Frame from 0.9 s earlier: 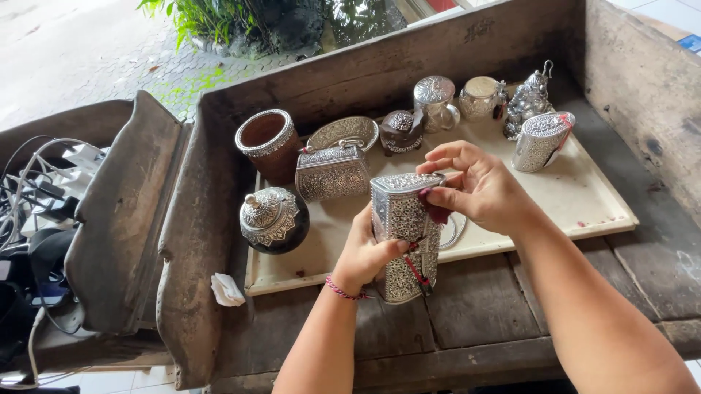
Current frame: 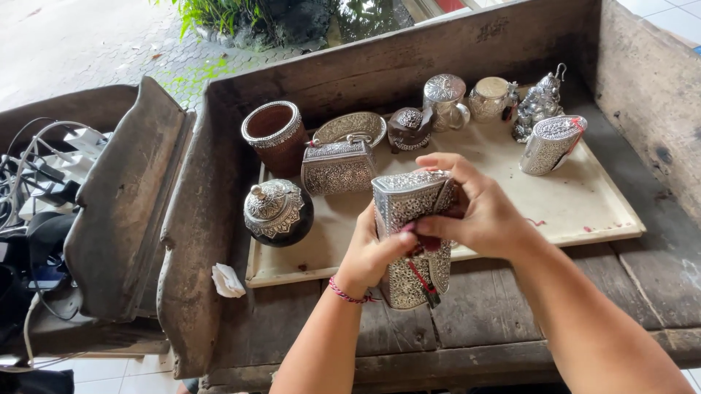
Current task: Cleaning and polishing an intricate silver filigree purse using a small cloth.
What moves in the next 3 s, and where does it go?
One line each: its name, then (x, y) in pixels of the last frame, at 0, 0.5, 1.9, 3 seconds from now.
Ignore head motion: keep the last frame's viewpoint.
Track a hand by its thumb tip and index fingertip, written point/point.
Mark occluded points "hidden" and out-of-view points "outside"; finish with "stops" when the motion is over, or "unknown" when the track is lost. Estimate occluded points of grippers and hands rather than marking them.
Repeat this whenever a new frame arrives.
silver filigree purse with red tassel: (413, 238) (413, 236) (396, 226) (363, 205)
small maroon polishing cloth: (425, 234) (417, 219) (417, 204) (408, 239)
left hand: (419, 236)/(415, 197) (409, 222)/(411, 187) (388, 208)/(392, 180) (332, 192)/(359, 168)
right hand: (415, 234)/(418, 164) (404, 218)/(422, 163) (419, 195)/(420, 162) (401, 236)/(392, 181)

